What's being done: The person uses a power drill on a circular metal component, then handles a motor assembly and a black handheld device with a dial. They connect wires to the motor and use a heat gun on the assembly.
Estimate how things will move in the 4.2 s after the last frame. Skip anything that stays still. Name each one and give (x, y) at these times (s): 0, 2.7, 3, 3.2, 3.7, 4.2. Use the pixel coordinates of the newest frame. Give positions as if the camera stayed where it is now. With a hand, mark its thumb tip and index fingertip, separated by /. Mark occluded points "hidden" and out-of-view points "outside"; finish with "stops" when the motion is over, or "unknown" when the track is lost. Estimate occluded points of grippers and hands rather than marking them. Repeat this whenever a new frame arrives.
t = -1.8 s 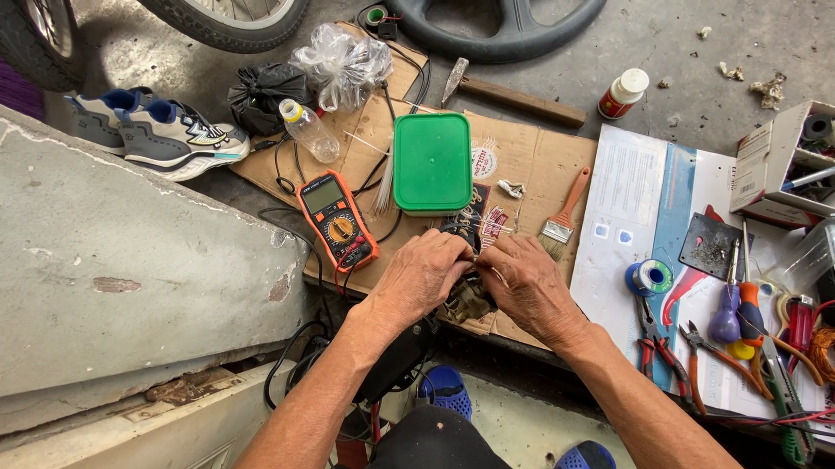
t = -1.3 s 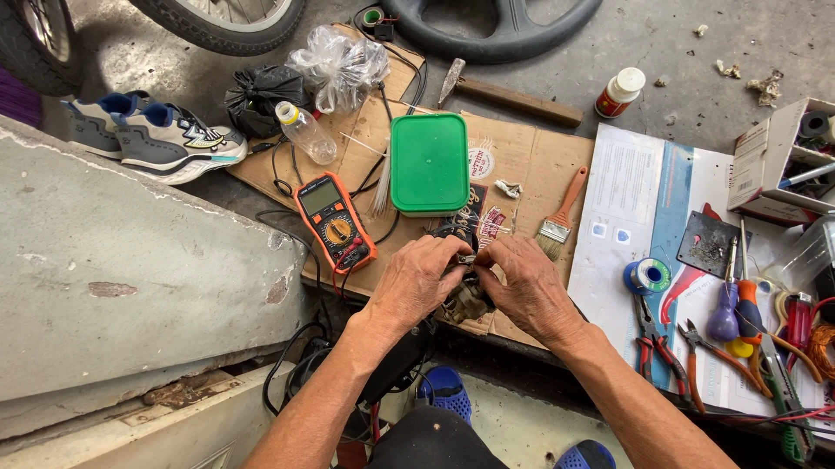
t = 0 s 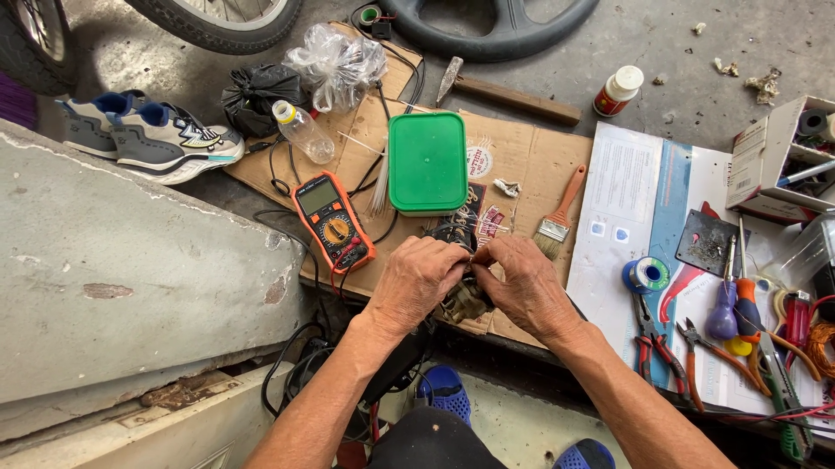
orange soldering gun: hidden hidden (827, 282) (797, 323) outside outside
left hand: (464, 263)/(460, 263) (505, 330)/(487, 247) (823, 408)/(701, 302) (676, 317)/(656, 290) (700, 328)/(661, 290) (713, 364)/(662, 309)

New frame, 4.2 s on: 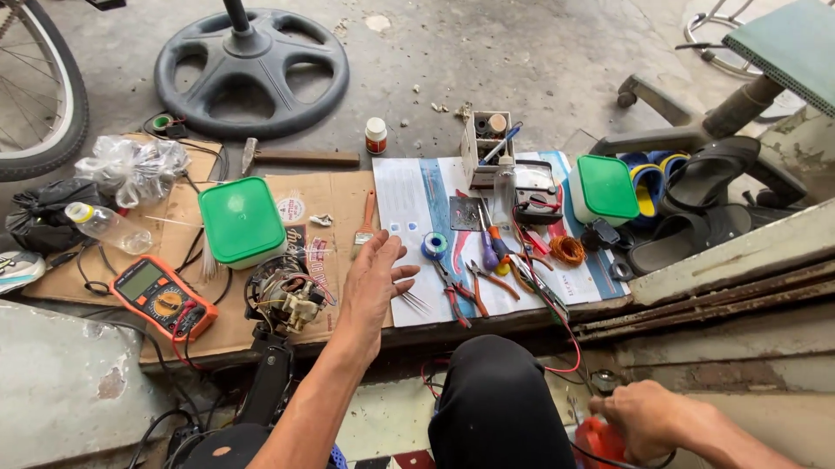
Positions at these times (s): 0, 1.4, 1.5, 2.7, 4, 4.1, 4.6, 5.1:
orange soldering gun: (600, 443) (620, 237) (526, 212) (572, 152) (556, 158) (540, 138) (513, 128) (505, 132)
left hand: (393, 238)/(389, 232) (508, 278)/(480, 222) (497, 243)/(479, 204) (239, 210)/(245, 204) (183, 216)/(128, 209) (191, 212)/(136, 207) (200, 227)/(151, 215) (204, 226)/(155, 215)
right hand: (631, 443)/(610, 418) (585, 234)/(580, 209) (600, 249)/(585, 199) (521, 170)/(527, 157) (519, 168)/(525, 166) (508, 152)/(515, 154) (490, 148)/(497, 152) (481, 151)/(489, 154)

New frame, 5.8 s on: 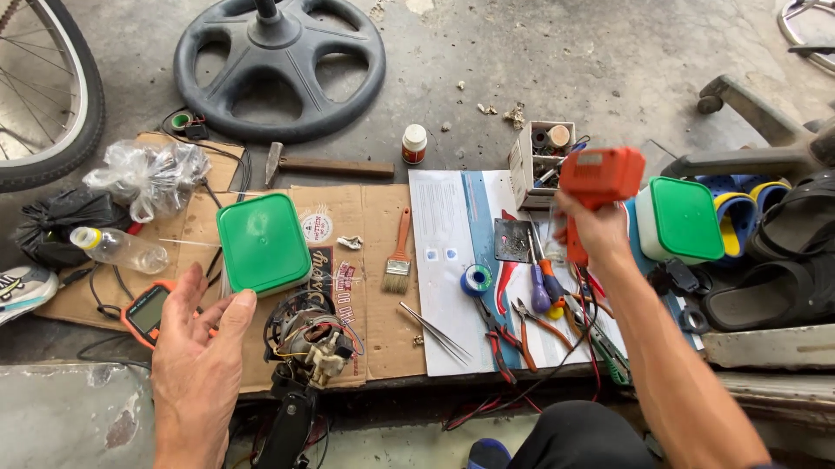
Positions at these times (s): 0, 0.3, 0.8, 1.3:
orange soldering gun: (599, 181) (580, 271) (628, 270) (641, 271)
blue solder wire spool: (476, 279) (476, 279) (481, 276) (477, 254)
left hand: (244, 293)/(196, 269) (267, 299)/(228, 266) (497, 304)/(480, 274) (482, 243)/(466, 241)
right hand: (558, 197)/(563, 198) (544, 282)/(548, 275) (570, 273)/(577, 281) (588, 277)/(587, 294)

